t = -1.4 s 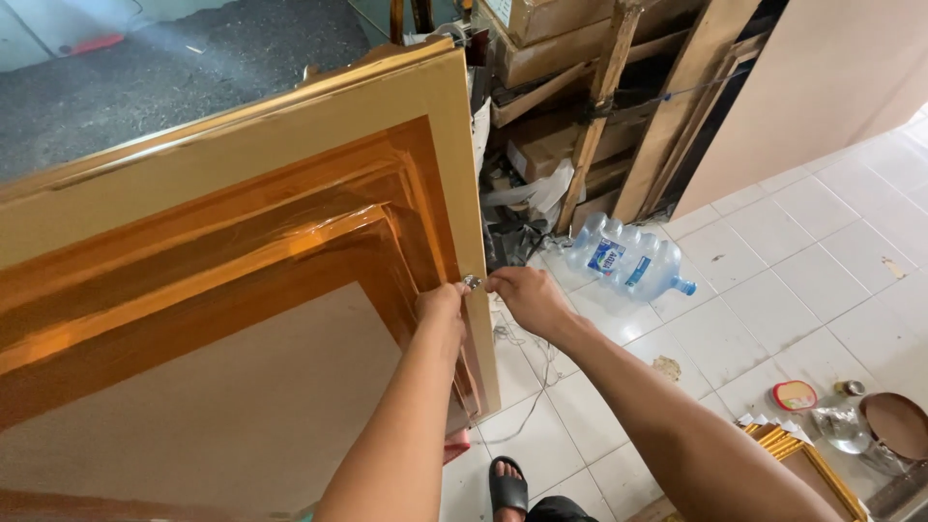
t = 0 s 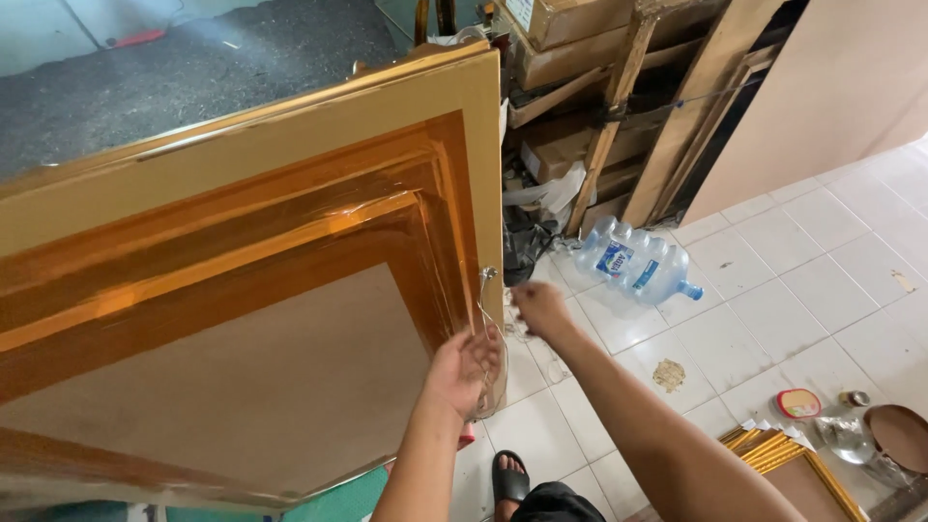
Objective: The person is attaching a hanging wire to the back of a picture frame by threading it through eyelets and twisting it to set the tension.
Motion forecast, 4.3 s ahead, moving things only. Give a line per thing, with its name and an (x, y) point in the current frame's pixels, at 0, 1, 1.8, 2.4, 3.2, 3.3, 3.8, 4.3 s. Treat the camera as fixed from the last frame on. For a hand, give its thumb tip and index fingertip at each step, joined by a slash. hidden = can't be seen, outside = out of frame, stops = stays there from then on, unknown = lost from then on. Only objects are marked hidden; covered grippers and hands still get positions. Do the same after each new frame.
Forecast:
thin silver hanging wire: (486, 322) (481, 300) (508, 337) (479, 313) (478, 338) (478, 340) (456, 411) (395, 414)
left hand: (475, 329)/(485, 332) (500, 333)/(510, 350) (502, 293)/(495, 313) (505, 337)/(491, 338) (529, 375)/(501, 340) (518, 380)/(498, 355) (472, 448)/(446, 445) (471, 456)/(432, 421)
right hand: (508, 303)/(505, 298) (457, 256)/(453, 264) (506, 353)/(518, 348) (490, 333)/(486, 342) (485, 306)/(474, 306) (486, 312)/(476, 311) (443, 341)/(431, 332) (437, 336)/(443, 326)

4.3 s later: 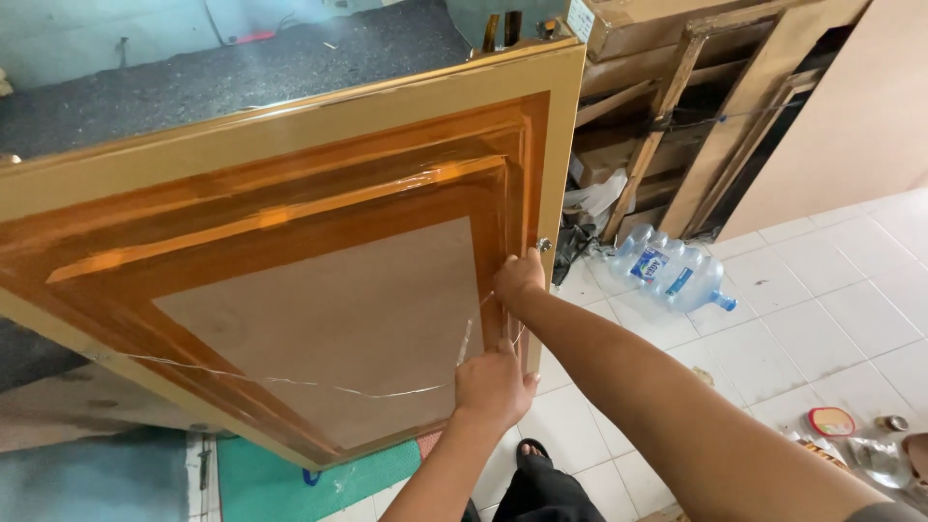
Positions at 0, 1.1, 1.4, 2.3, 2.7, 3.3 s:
thin silver hanging wire: (467, 345) (563, 235) (567, 256) (496, 288) (486, 283) (544, 274)
left hand: (535, 375)/(501, 348) (550, 257)/(552, 258) (551, 256)/(556, 250) (539, 275)/(528, 265) (545, 287)/(519, 263) (544, 281)/(546, 271)
right hand: (503, 287)/(506, 282) (609, 208)/(590, 210) (603, 260)/(591, 258) (545, 294)/(540, 296) (531, 271)/(520, 262) (575, 230)/(549, 244)

